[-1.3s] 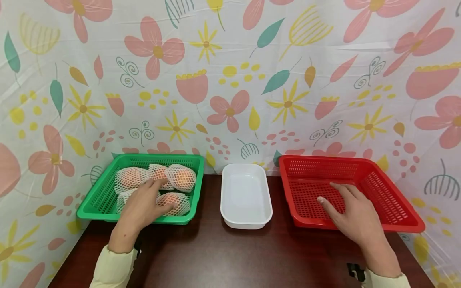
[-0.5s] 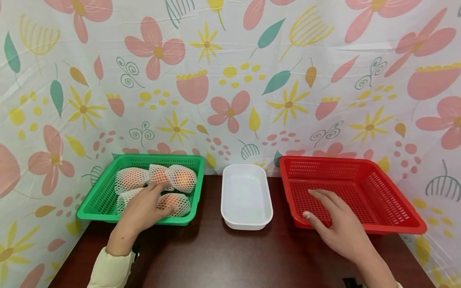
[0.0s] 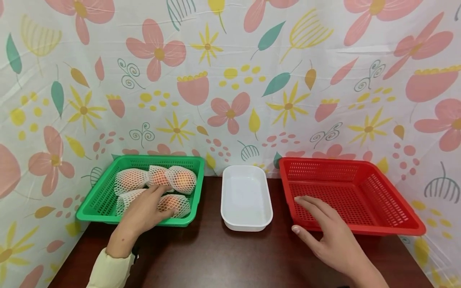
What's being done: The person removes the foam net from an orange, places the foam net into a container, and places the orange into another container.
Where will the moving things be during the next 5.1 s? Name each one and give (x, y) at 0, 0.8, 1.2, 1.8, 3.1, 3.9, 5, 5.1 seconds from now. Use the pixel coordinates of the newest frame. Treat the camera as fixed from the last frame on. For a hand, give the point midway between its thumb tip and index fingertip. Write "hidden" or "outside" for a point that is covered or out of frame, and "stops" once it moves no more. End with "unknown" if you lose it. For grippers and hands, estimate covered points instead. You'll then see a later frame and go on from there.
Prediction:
orange: (171, 206) (171, 206) (171, 206) (172, 205) (173, 201) (173, 198) (179, 200) (181, 201)
white foam net: (174, 206) (174, 206) (174, 206) (176, 205) (177, 201) (177, 198) (183, 200) (185, 201)
left hand: (181, 199) (185, 199) (185, 201) (183, 203) (184, 198) (185, 194) (193, 197) (195, 198)
right hand: (300, 214) (285, 234) (280, 240) stops

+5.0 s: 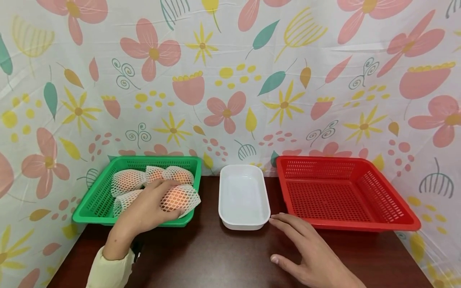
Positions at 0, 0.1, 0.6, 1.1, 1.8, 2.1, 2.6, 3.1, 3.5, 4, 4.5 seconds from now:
orange: (176, 200) (178, 201) (185, 204) (192, 210) (204, 221) (210, 224) (220, 229) (228, 235) (234, 240) (239, 245) (243, 247)
white foam net: (180, 200) (182, 201) (189, 204) (197, 210) (209, 221) (214, 225) (224, 230) (231, 236) (237, 241) (242, 246) (245, 249)
left hand: (191, 197) (192, 198) (199, 202) (207, 209) (220, 221) (223, 225) (231, 228) (238, 235) (244, 240) (250, 246) (255, 249)
right hand: (278, 239) (278, 239) (278, 239) (277, 241) (276, 240) (276, 240) (274, 241) (272, 245) (271, 249) stops

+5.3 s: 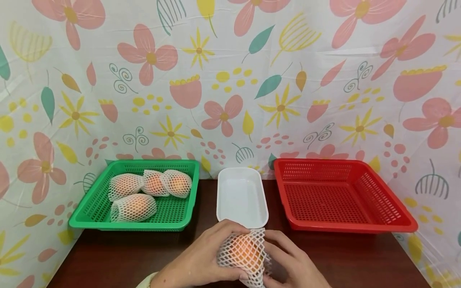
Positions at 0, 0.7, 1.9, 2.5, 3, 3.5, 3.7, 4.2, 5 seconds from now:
orange: (246, 253) (250, 258) (253, 257) (255, 256) (258, 255) (259, 255) (260, 254) (265, 251) (272, 236)
white foam net: (243, 254) (245, 258) (246, 256) (246, 254) (249, 252) (249, 251) (248, 249) (246, 244) (240, 230)
left hand: (257, 253) (260, 256) (258, 255) (254, 253) (249, 247) (245, 243) (244, 241) (240, 235) (235, 224)
right hand: (262, 260) (256, 268) (257, 266) (259, 262) (263, 259) (267, 257) (267, 256) (269, 252) (275, 239)

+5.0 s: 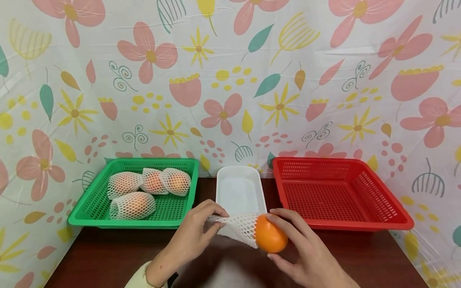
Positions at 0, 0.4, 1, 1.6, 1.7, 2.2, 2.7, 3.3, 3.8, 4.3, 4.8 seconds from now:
orange: (271, 234) (276, 226) (282, 211) (287, 200) (288, 199) (293, 195) (298, 190) (300, 193) (299, 196) (297, 199) (297, 202)
white foam net: (239, 228) (238, 220) (240, 212) (243, 211) stops
left hand: (234, 222) (232, 216) (233, 210) (238, 209) (239, 210) (242, 215) (245, 217) (246, 214) (250, 216) (250, 213) (248, 212)
right hand: (273, 237) (279, 229) (286, 213) (292, 202) (293, 201) (299, 195) (303, 191) (304, 193) (301, 196) (300, 199) (301, 202)

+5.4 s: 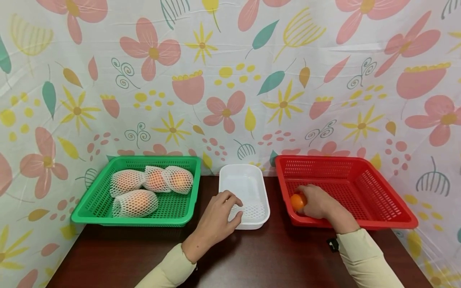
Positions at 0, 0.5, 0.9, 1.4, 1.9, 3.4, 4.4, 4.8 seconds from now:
left hand: (249, 209) (245, 206) (237, 201) (228, 195) (218, 192) (198, 186) (197, 184) (195, 183)
right hand: (304, 203) (305, 203) (305, 200) (306, 193) (306, 192) (295, 206) (284, 218) (282, 220)

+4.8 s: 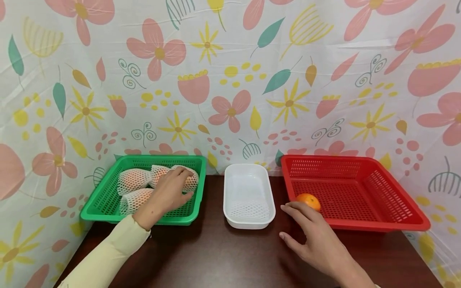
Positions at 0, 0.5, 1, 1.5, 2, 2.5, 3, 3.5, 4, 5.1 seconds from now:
left hand: (201, 183) (200, 180) (200, 179) (202, 179) (202, 181) (200, 182) (199, 182) (199, 180) (200, 179) (197, 171)
right hand: (288, 220) (284, 227) (282, 230) (281, 233) stops

